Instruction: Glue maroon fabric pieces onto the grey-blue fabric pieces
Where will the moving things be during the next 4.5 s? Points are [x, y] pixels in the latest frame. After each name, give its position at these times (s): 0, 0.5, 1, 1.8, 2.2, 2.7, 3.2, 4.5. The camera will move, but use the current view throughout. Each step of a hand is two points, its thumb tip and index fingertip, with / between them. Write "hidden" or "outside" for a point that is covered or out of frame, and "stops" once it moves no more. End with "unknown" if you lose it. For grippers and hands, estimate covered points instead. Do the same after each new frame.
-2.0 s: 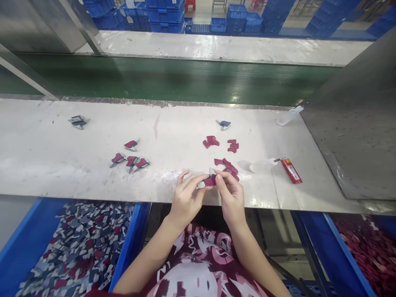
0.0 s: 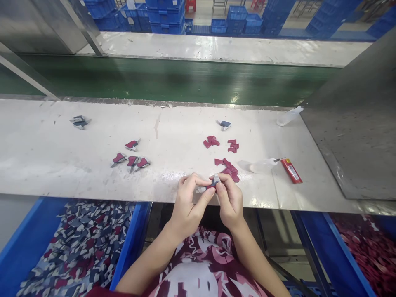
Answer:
grey-blue piece with maroon panel: [210, 184] [208, 183] [207, 181] [148, 167] [142, 171] [134, 175] stops
grey-blue piece: [224, 125] [224, 125] [224, 125] [224, 125] [224, 125] [227, 122] [206, 181] [201, 178]
clear plastic glue bottle: [262, 166] [262, 166] [262, 166] [262, 166] [262, 166] [262, 166] [276, 190] [230, 182]
left hand: [211, 189]/[210, 189] [203, 180]/[206, 178] [203, 179]/[205, 183] [147, 165]/[147, 164] [159, 125]/[156, 120] [223, 124]/[223, 123] [204, 172]/[197, 182] [206, 183]/[201, 180]
right hand: [218, 183]/[210, 182] [215, 177]/[211, 188] [213, 177]/[212, 193] [251, 177]/[244, 177] [255, 172]/[255, 165] [250, 170]/[251, 164] [260, 181]/[278, 185] [219, 178]/[222, 174]

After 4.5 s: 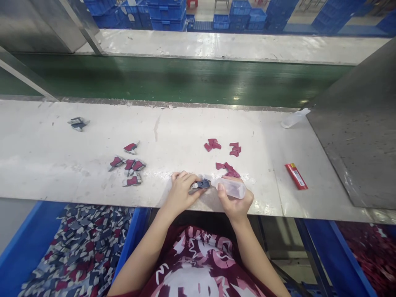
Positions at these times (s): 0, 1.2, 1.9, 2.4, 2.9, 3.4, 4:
clear plastic glue bottle: [231, 188] [235, 193] [227, 190] [224, 189] [226, 188] [231, 186] [260, 182]
right hand: [220, 184]/[223, 180] [223, 188]/[225, 187] [215, 188]/[217, 184] [213, 186]/[216, 182] [215, 185]/[217, 181] [221, 183]/[222, 180] [249, 173]/[250, 174]

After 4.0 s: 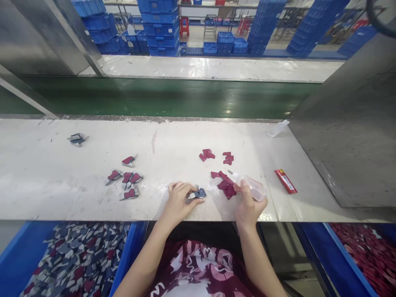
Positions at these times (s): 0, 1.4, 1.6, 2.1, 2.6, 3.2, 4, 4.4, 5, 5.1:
grey-blue piece: [198, 193] [200, 187] [202, 190] [203, 191] [204, 193] [209, 193] stops
clear plastic glue bottle: [252, 188] [257, 175] stops
maroon fabric piece: [230, 191] [223, 187] [208, 192] [204, 195] [205, 196] [212, 198] [211, 196] [210, 197] stops
left hand: [203, 199]/[197, 194] [199, 191]/[197, 181] [201, 194]/[201, 182] [201, 198]/[204, 185] [205, 201]/[204, 186] [209, 199]/[210, 188] [207, 199]/[207, 187] [208, 201]/[208, 190] stops
right hand: [242, 180]/[244, 181] [221, 191]/[224, 185] [212, 193]/[211, 188] [209, 194]/[209, 187] [211, 193]/[216, 186] [217, 191]/[210, 184] [217, 194]/[209, 181] [217, 197]/[208, 185] [212, 193]/[208, 187] [212, 192]/[208, 186]

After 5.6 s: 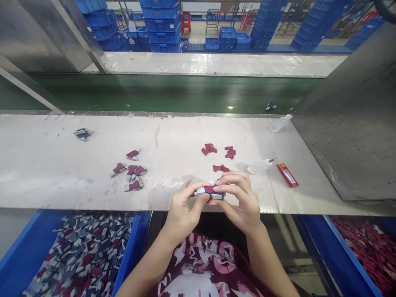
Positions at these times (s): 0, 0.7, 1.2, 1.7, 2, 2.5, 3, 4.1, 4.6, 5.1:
grey-blue piece: [210, 192] [214, 201] [214, 203] [213, 204] [213, 194] [210, 183] [209, 184] [209, 185] [189, 166] [178, 146]
maroon fabric piece: [210, 190] [214, 197] [219, 196] [219, 198] [216, 194] [212, 186] [212, 185] [210, 187] [191, 168] [180, 148]
left hand: [208, 193]/[212, 188] [216, 208]/[210, 199] [217, 215]/[214, 199] [217, 209]/[217, 202] [213, 200]/[206, 175] [210, 189]/[206, 177] [209, 190]/[206, 179] [207, 193]/[207, 182] [188, 159]/[193, 158] [177, 137]/[182, 139]
right hand: [210, 198]/[214, 190] [216, 203]/[217, 199] [215, 212]/[223, 198] [211, 204]/[221, 204] [215, 198]/[224, 202] [211, 195]/[216, 172] [213, 189]/[210, 177] [214, 186]/[207, 180] [204, 179]/[197, 176] [202, 184]/[196, 180]

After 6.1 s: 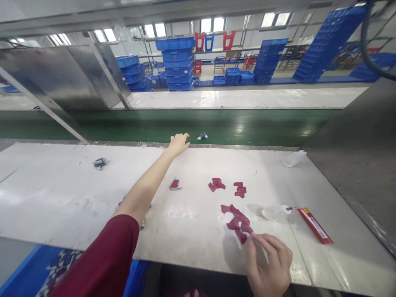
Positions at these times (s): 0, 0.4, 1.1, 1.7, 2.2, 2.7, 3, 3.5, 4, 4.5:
clear plastic glue bottle: [275, 213] [275, 213] [275, 213] [280, 231] [297, 246] [255, 212] [251, 206] [237, 183] [279, 241] [256, 255]
grey-blue piece: [202, 136] [206, 134] [221, 225] [217, 232] [217, 231] [217, 227] [217, 225] [217, 222] [217, 222] [217, 228]
maroon fabric piece: hidden hidden [208, 220] [213, 229] hidden hidden hidden [218, 222] [218, 223] [218, 227]
maroon fabric piece: hidden hidden [237, 210] [237, 210] [237, 210] [237, 210] [236, 209] [219, 184] stops
left hand: [190, 143]/[189, 137] [204, 136]/[201, 132] [210, 212]/[210, 217] [209, 233]/[212, 229] [215, 232]/[215, 230] [237, 229]/[235, 222] [234, 225]/[234, 225] [213, 188]/[212, 183] [216, 230]/[215, 221] [214, 233]/[216, 227]
right hand: [253, 239]/[254, 236] [258, 239]/[259, 237] [274, 235]/[270, 230] [268, 225]/[282, 207] [278, 238]/[297, 233] [243, 213]/[251, 200] [238, 210]/[248, 195] [225, 187]/[234, 172] [273, 234]/[267, 221] [242, 246]/[247, 236]

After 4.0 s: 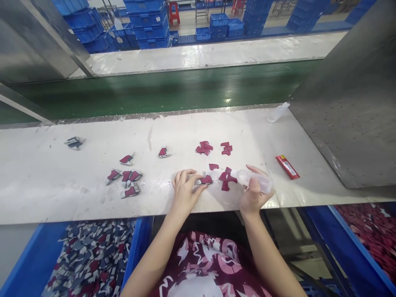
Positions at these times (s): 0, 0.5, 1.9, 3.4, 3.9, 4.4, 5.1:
clear plastic glue bottle: [256, 181] [236, 195] [259, 167] stops
grey-blue piece: [205, 180] [205, 184] [206, 183] [209, 187] [208, 187] [209, 193] [206, 188]
maroon fabric piece: [206, 180] [206, 183] [207, 186] [209, 191] [209, 193] [212, 193] [257, 184]
left hand: [204, 186]/[203, 179] [203, 188]/[204, 183] [197, 190]/[204, 184] [197, 191]/[210, 185] [197, 191]/[210, 184] [201, 192]/[213, 188] [203, 190]/[207, 186]
right hand: [251, 177]/[246, 169] [226, 191]/[230, 184] [244, 184]/[253, 177] [215, 191]/[209, 190] [215, 189]/[209, 185] [221, 194]/[221, 198] [258, 185]/[261, 187]

